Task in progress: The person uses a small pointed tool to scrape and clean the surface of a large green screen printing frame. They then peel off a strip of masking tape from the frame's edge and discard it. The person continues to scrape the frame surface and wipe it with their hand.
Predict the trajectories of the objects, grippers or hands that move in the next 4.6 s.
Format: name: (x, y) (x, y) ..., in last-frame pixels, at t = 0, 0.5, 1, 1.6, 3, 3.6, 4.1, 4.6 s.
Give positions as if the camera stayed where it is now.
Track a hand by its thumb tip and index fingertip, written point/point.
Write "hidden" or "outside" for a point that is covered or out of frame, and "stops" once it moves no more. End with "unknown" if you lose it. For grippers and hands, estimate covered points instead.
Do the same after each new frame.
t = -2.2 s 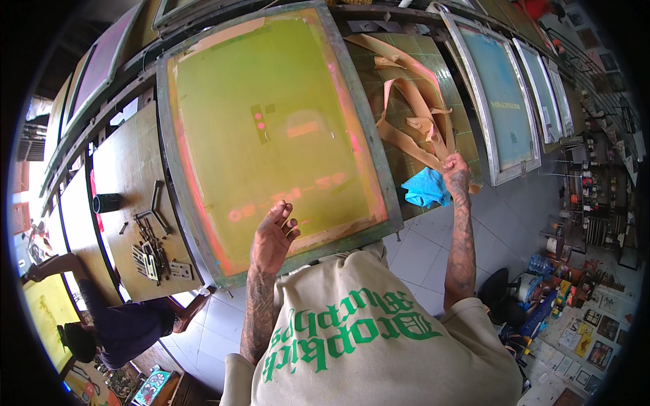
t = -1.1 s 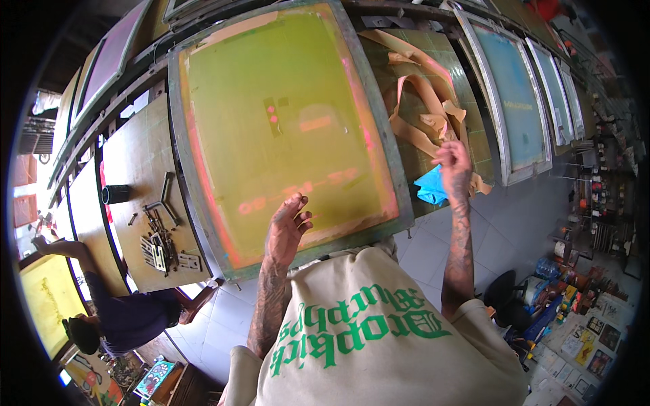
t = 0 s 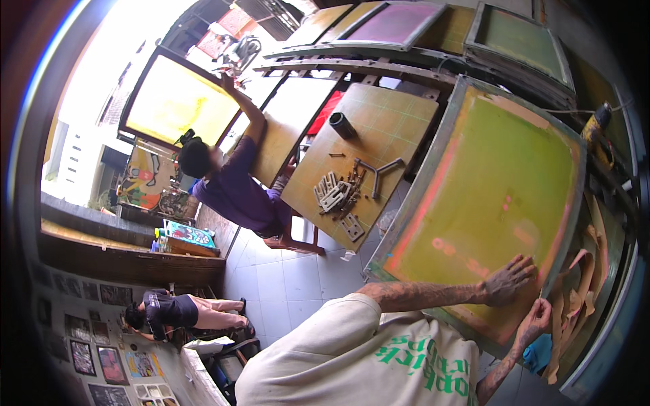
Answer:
small pointed stick: (539, 293) (526, 288) (527, 285) (526, 284) hidden hidden (544, 292) (549, 307)
left hand: (517, 294)/(531, 276) (516, 291)/(532, 269) (514, 290)/(530, 268) (513, 289)/(531, 268) (527, 285)/(534, 277) (533, 280)/(535, 276) (532, 273)/(537, 272) (561, 249)/(559, 245)
right hand: (540, 303)/(541, 301) (523, 293)/(524, 296) (524, 288)/(524, 292) (527, 286)/(525, 291) (525, 289)/(534, 284) (529, 296)/(536, 293) (542, 303)/(544, 304) (541, 315)/(540, 316)

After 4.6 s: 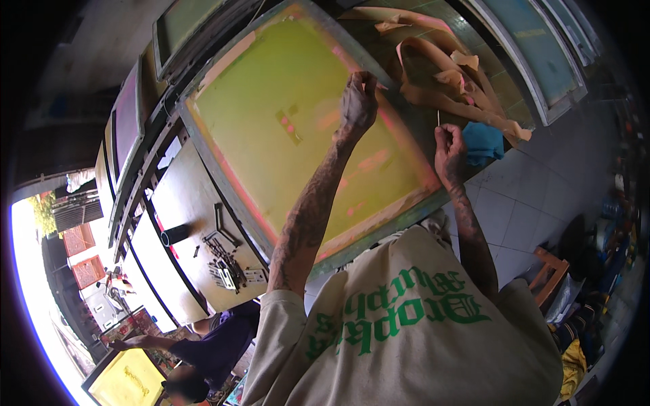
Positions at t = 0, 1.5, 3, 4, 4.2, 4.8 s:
small pointed stick: (439, 118) (463, 156) (386, 120) (372, 121) (376, 118) (377, 117)
left hand: (382, 81)/(379, 80) (436, 116)/(432, 110) (363, 137)/(360, 128) (365, 141)/(363, 135) (370, 133)/(364, 125) (371, 124)/(363, 118)
right hand: (440, 131)/(442, 131) (461, 160)/(461, 160) (393, 136)/(396, 133) (381, 132)/(384, 128) (386, 132)/(389, 128) (387, 131)/(387, 124)

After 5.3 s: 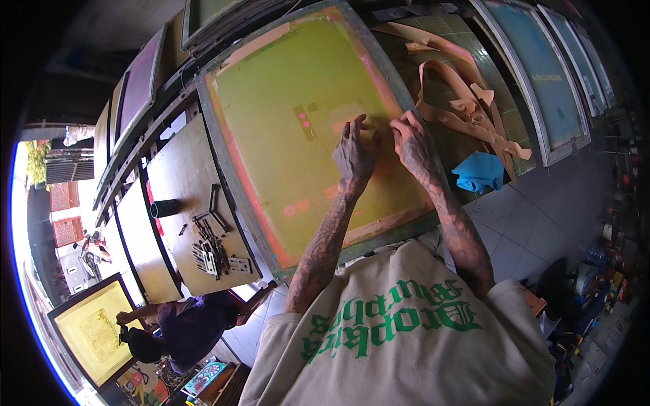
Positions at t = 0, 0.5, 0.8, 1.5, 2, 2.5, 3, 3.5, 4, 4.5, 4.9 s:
small pointed stick: (384, 123) (381, 121) (380, 122) (373, 123) (426, 123) (422, 132) (463, 141) (498, 183) (494, 175) (487, 176) (492, 177)
left hand: (379, 133)/(365, 118) (380, 134)/(363, 116) (379, 134)/(362, 116) (380, 132)/(361, 115) (373, 130)/(373, 125) (276, 39)/(274, 38) (438, 91)/(434, 82) (436, 123)/(437, 120) (434, 106)/(434, 96) stops
right hand: (397, 132)/(395, 127) (398, 122)/(391, 119) (397, 121)/(388, 118) (387, 119)/(385, 117) (430, 132)/(431, 133) (427, 141)/(430, 138) (459, 150)/(460, 151) (493, 191)/(493, 191) (490, 184)/(491, 184) (483, 184)/(484, 186) (485, 185)/(487, 186)

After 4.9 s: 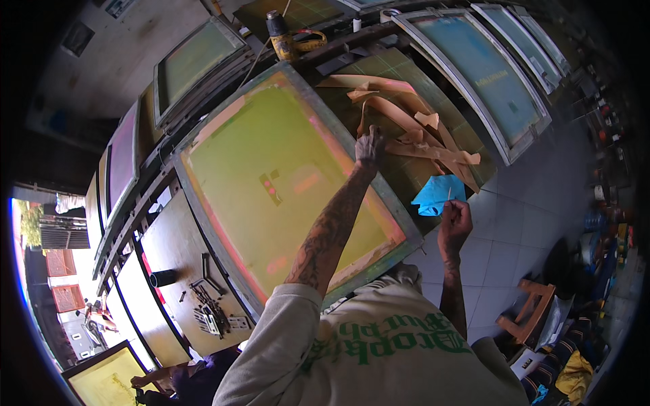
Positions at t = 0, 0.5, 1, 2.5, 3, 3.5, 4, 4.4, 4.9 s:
small pointed stick: (450, 194) (437, 194) (412, 182) (322, 165) stops
tangle of brown masking tape strips: (410, 132) (404, 132) (393, 131) (350, 131) stops
left hand: (379, 144)/(377, 133) (380, 154)/(377, 147) (387, 153)/(383, 140) (340, 204)/(320, 182) stops
right hand: (445, 204)/(447, 204) (437, 204)/(440, 206) (413, 192)/(415, 191) (332, 159)/(330, 157) stops

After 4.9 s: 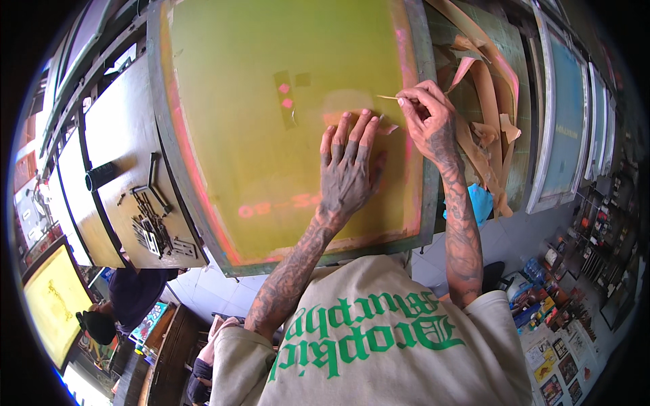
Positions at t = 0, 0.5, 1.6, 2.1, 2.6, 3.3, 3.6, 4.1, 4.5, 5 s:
small pointed stick: (387, 97) (386, 92) (452, 111) (460, 114) (475, 102) (474, 110) (477, 119) (480, 115) (482, 117) (388, 98)
left hand: (379, 156)/(374, 119) (380, 155)/(375, 118) (375, 153)/(367, 112) (376, 149)/(370, 113) (375, 149)/(366, 112) (377, 148)/(367, 112) (377, 148)/(369, 112) (376, 148)/(369, 113) (375, 149)/(368, 113) (376, 149)/(359, 109)
right hand: (403, 99)/(402, 96) (403, 94)/(402, 91) (455, 122)/(458, 117) (461, 132)/(460, 122) (465, 123)/(469, 111) (464, 121)/(467, 116) (469, 122)/(472, 119) (465, 125)/(473, 119) (476, 126)/(481, 121) (391, 126)/(390, 114)

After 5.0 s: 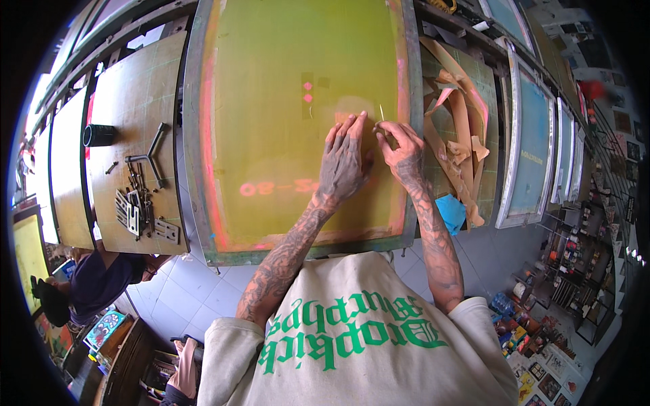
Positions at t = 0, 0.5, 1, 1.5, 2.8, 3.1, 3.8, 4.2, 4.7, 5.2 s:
small pointed stick: (382, 113) (372, 112) (443, 138) (442, 131) (450, 140) (458, 143) hidden hidden hidden hidden
right hand: (382, 136)/(382, 126) (378, 128)/(379, 122) (436, 148)/(438, 142) (433, 153)/(438, 137) (440, 154)/(443, 145) (448, 152)/(451, 147) (446, 164)/(448, 159) (450, 165)/(452, 157) (464, 171)/(470, 165) (469, 172)/(476, 167)

